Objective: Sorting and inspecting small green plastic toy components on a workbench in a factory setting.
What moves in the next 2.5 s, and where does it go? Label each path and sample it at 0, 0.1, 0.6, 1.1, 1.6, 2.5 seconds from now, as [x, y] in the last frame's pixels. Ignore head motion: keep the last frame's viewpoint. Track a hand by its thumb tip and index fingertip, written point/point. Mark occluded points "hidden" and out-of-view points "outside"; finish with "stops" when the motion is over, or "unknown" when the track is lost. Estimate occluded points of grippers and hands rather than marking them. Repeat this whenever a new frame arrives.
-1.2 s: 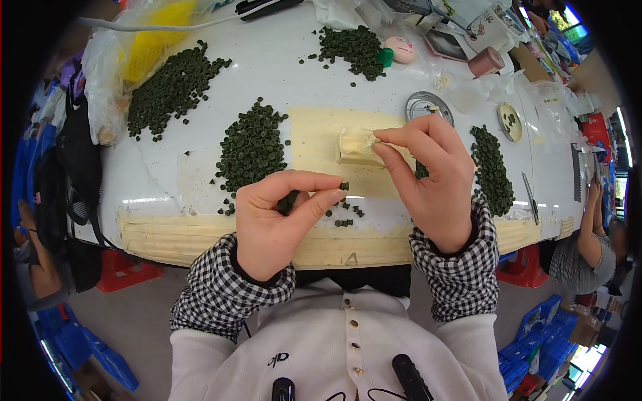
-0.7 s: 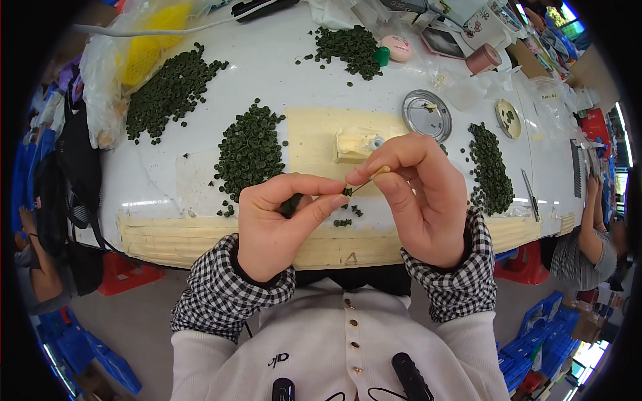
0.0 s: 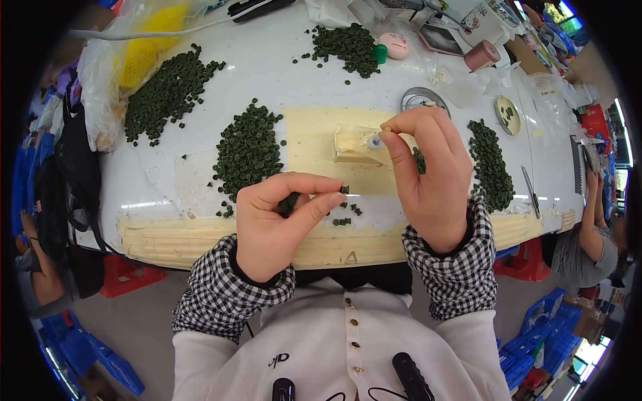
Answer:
left hand: [331, 202]/[330, 189] [331, 200]/[331, 187] [331, 197]/[332, 182] [336, 207]/[334, 197] [305, 178]/[314, 167] [316, 178]/[341, 176]
right hand: [392, 134]/[399, 125] [391, 139]/[395, 126] [363, 215]/[350, 186] [408, 200]/[408, 185] [427, 193]/[430, 188] [377, 214]/[373, 202]

